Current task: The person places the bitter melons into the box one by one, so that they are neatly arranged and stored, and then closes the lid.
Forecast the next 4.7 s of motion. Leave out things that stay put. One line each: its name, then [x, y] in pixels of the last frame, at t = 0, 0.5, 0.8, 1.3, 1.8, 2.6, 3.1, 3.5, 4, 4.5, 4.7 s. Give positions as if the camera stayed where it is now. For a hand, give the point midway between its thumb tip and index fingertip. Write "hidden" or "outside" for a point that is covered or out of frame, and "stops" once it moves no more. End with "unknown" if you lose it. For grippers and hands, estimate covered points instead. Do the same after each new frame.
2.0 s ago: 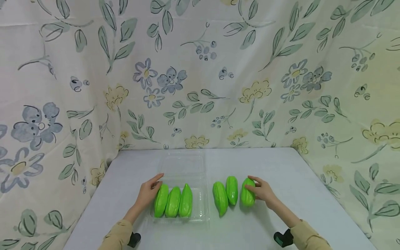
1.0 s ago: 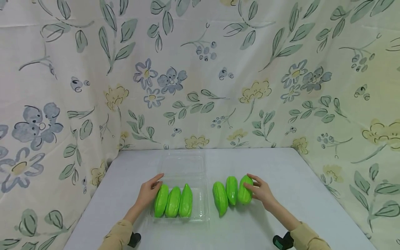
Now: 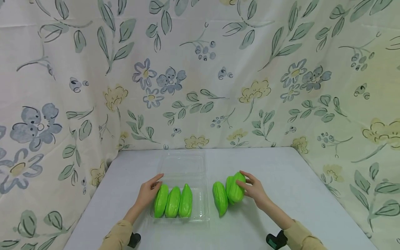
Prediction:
plump green bitter melon: [237, 188] [234, 187] [231, 186] [226, 187] [221, 187] [211, 189] [205, 192] [203, 194] [200, 196] stops
right hand: [239, 178] [235, 177] [232, 176] [227, 177] [222, 177] [212, 179] [206, 181] [203, 184] [198, 187] [196, 190] [195, 191]

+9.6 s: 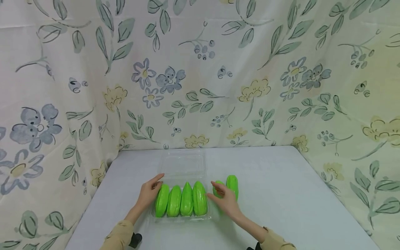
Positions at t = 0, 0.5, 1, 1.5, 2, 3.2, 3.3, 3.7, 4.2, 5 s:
right hand: [209, 189] [221, 183] [230, 179] [235, 176] [233, 179] [231, 183] stops

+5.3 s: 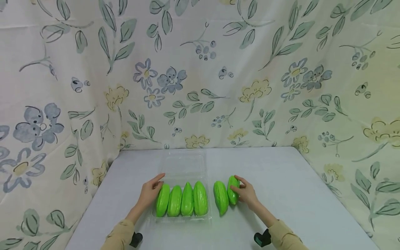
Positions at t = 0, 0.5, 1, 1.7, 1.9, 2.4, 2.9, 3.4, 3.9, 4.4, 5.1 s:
green bitter melon: [233, 190] [236, 187] [233, 185] [219, 184] [215, 184] [205, 187] [195, 191] [185, 193] [177, 195] [173, 196] [168, 196]
right hand: [233, 183] [237, 180] [234, 178] [220, 175] [216, 175] [206, 178] [195, 182] [185, 183] [176, 186] [171, 185] [167, 190]

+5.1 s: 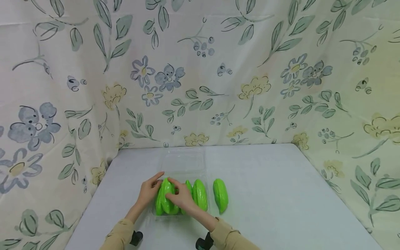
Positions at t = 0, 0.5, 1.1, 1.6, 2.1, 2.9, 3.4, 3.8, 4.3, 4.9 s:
right hand: [166, 188] [164, 189] [164, 189] [164, 189] [164, 189] [166, 188] [171, 189] [181, 183] [193, 178] [211, 172]

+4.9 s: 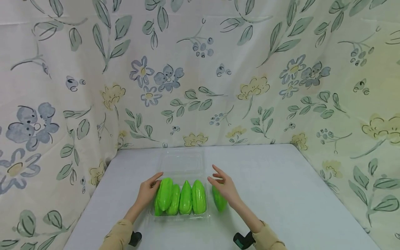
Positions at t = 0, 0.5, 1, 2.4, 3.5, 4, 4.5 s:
right hand: [210, 172] [220, 173] [218, 183] [216, 188] [216, 188] [216, 188] [220, 182]

